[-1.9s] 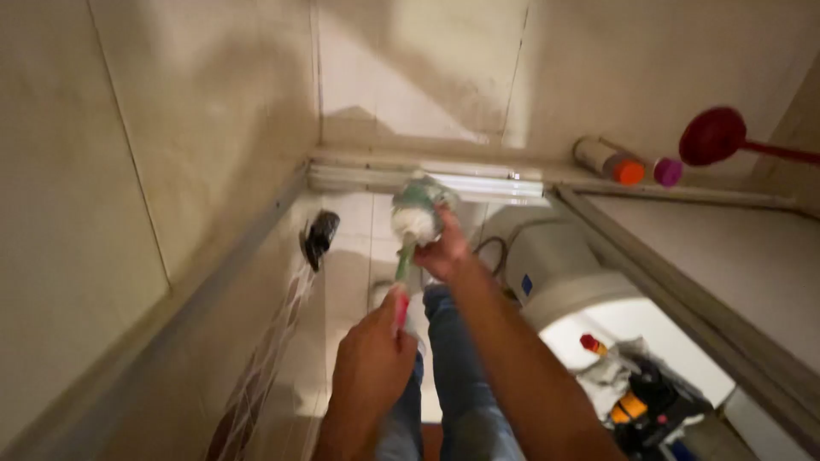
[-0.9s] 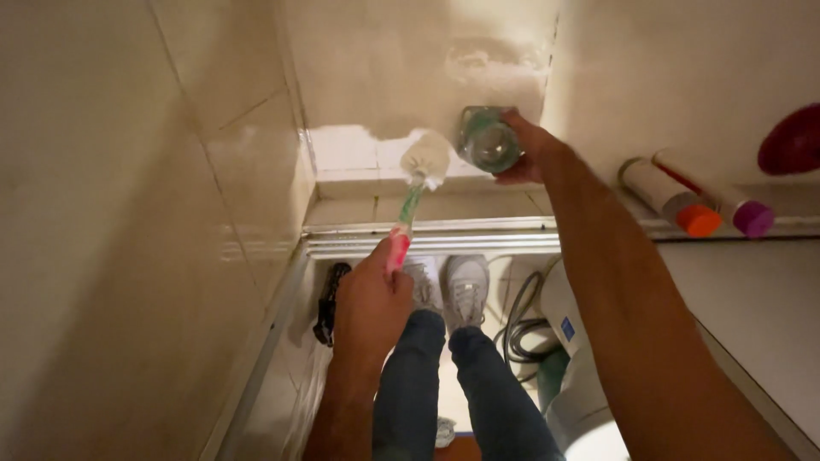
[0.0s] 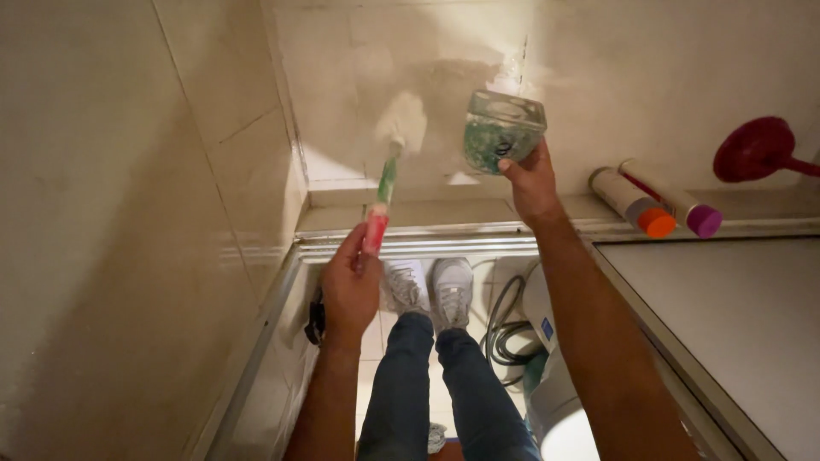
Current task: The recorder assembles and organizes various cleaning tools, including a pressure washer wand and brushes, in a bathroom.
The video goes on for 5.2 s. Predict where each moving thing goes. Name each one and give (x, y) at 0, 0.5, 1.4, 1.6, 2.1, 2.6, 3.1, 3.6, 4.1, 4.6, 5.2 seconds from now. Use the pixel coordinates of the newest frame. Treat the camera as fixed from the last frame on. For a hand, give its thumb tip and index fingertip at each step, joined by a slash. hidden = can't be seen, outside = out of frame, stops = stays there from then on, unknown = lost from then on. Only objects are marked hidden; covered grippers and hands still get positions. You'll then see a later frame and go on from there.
toilet brush with pink and green handle: (388, 175) (398, 167) (389, 160) (378, 168) (379, 172) (360, 198) (347, 233) (363, 209) (372, 176) (314, 181) (314, 181)
green glass brush holder: (502, 131) (468, 139) (514, 158) (556, 165) (557, 135) (448, 161) (406, 159) (381, 151) (376, 150) (323, 148) (323, 148)
black spray bottle: (315, 320) (315, 320) (315, 320) (315, 320) (315, 320) (315, 320) (315, 320) (315, 320) (315, 320) (320, 310) (324, 300)
left hand: (375, 251)/(366, 225) (376, 251)/(369, 222) (381, 250)/(373, 227) (372, 252)/(364, 230) (373, 255)/(368, 237) (359, 280)/(346, 255) (338, 317)/(329, 277) (352, 265)/(354, 233) (389, 207)/(385, 208) (354, 286)/(331, 260) (330, 324)/(315, 322)
right hand: (499, 162)/(513, 120) (470, 187)/(501, 114) (479, 207)/(557, 136) (506, 210)/(617, 150) (608, 139)/(544, 122) (455, 138)/(448, 153) (424, 136)/(418, 157) (442, 166)/(433, 169) (430, 223)/(421, 224) (412, 257)/(406, 259) (392, 293)/(386, 295)

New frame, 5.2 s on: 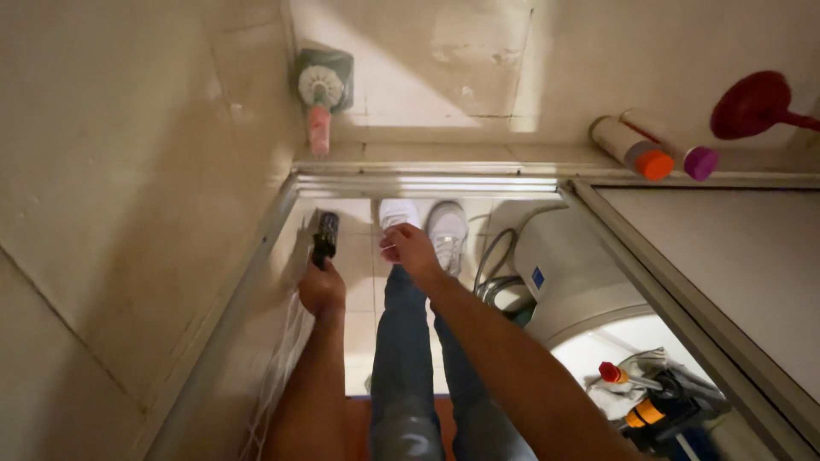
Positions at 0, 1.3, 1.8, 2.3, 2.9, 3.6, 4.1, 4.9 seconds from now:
black spray bottle: (324, 238) (458, 150) (442, 163) stops
left hand: (331, 259)/(315, 257) (470, 196)/(473, 152) (460, 292)/(457, 266) (445, 347)/(474, 339) outside outside outside outside
right hand: (393, 232)/(386, 234) (523, 219)/(508, 213) (513, 276)/(496, 268) (510, 362)/(498, 350) outside outside outside outside

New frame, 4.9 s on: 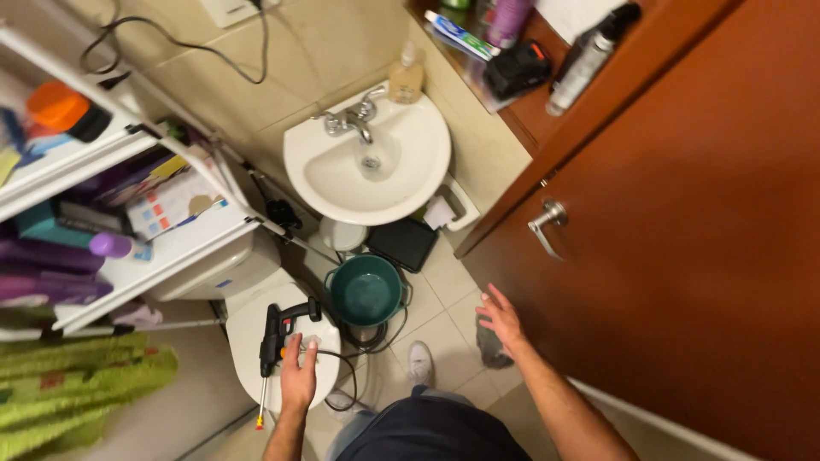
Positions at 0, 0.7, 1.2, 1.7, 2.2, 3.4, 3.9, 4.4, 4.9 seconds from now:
amber soap pump bottle: (406, 78) (406, 78) (406, 78) (406, 78) (406, 78) (406, 78) (406, 78) (407, 82) (412, 129)
left hand: (313, 344)/(299, 334) (295, 385)/(266, 382) (300, 398)/(269, 393) (301, 412)/(262, 409) (314, 417)/(259, 407) (284, 378)/(254, 358) (292, 330)/(279, 322) (335, 324)/(323, 323) (319, 289)/(308, 288)
right hand: (484, 297)/(490, 286) (470, 290)/(474, 276) (475, 304)/(481, 290) (453, 315)/(466, 276) (423, 324)/(424, 275) (423, 292)/(429, 272) (409, 185)/(414, 173) (399, 91)/(418, 61) (410, 134)/(419, 117)

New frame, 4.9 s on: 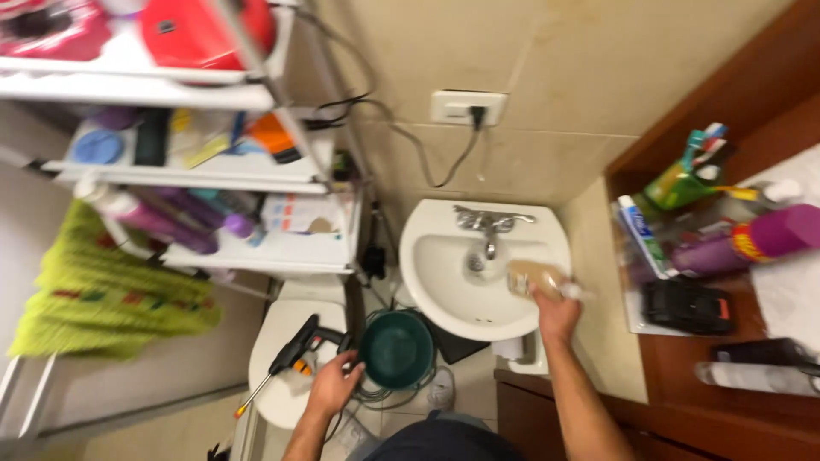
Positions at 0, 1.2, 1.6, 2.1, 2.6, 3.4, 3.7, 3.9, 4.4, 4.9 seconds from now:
amber soap pump bottle: (537, 279) (294, 244) (303, 240) stops
white cloth rag: (309, 371) (309, 371) (309, 371) (309, 371) (309, 371) (298, 386) (271, 418) (239, 436) (239, 422) (282, 423)
left hand: (361, 367)/(352, 355) (275, 411)/(261, 393) (279, 398)/(267, 380) (262, 444)/(237, 437) outside outside (247, 454)/(234, 448) (243, 442)/(226, 428) (241, 410)/(271, 413) (254, 391)/(269, 411)
right hand: (532, 287)/(551, 277) (285, 260)/(287, 233) (306, 288)/(310, 250) (335, 388)/(333, 361) (302, 420)/(300, 396) (308, 373)/(318, 359) (289, 396)/(288, 398) (268, 405)/(268, 414) (266, 433)/(271, 385) (299, 389)/(293, 385)

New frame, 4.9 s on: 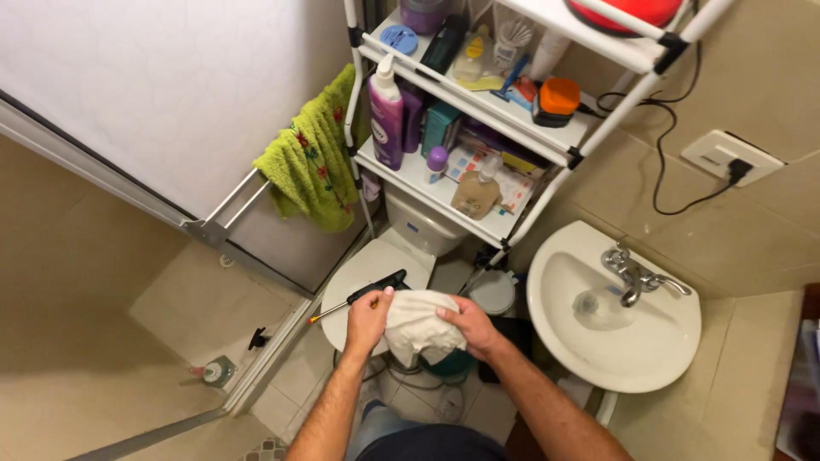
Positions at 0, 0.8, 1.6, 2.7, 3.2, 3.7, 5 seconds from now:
white cloth rag: (422, 325) (453, 321) (489, 341) (391, 366) (451, 360) (441, 361) (415, 335)
left hand: (389, 289)/(387, 313) (452, 313)/(447, 299) (483, 334)/(485, 334) (386, 351)/(374, 344) (449, 351)/(444, 339) (433, 353)/(435, 345) (416, 364)/(400, 323)
right hand: (437, 308)/(426, 303) (473, 327)/(463, 315) (504, 330)/(490, 323) (480, 331)/(470, 332) (457, 341)/(443, 339) (450, 334)/(434, 342) (426, 337)/(422, 329)

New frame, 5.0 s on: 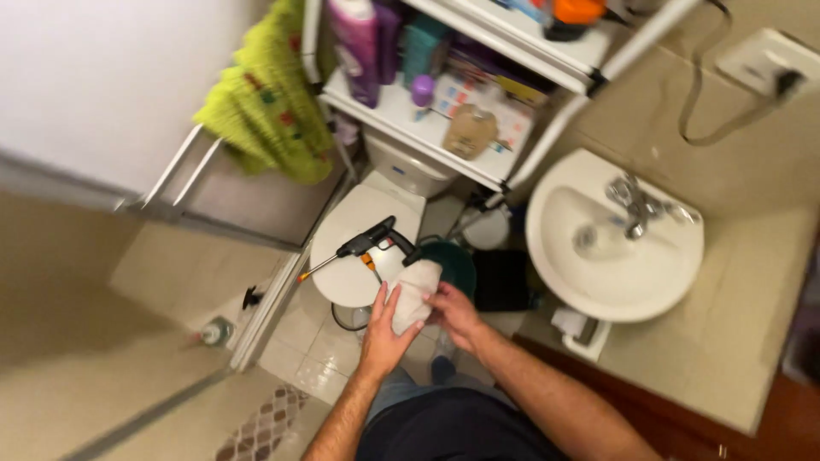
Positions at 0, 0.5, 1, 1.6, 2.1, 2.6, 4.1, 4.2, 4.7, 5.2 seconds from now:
black pressure washer gun with hose: (368, 238) (368, 238) (368, 238) (368, 238) (368, 238) (357, 243) (307, 376) (310, 384) (318, 378) (318, 378)
white cloth rag: (413, 295) (538, 233) (565, 188) (565, 188) hidden hidden hidden hidden hidden hidden
left hand: (417, 324)/(396, 283) (429, 290)/(426, 280) (409, 331)/(407, 326) (377, 343)/(380, 343) (382, 324)/(385, 325) (357, 275)/(346, 270) (325, 383)/(316, 389) (325, 385)/(312, 393) (360, 377)/(351, 378) (453, 325)/(453, 326)
right hand: (425, 294)/(419, 285) (565, 245)/(566, 244) (534, 273)/(529, 268) (467, 338)/(463, 341) (403, 257)/(410, 243) (387, 267)/(388, 253) (351, 376)/(338, 372) (369, 378)/(367, 377) (444, 345)/(442, 343) (495, 318)/(496, 322)

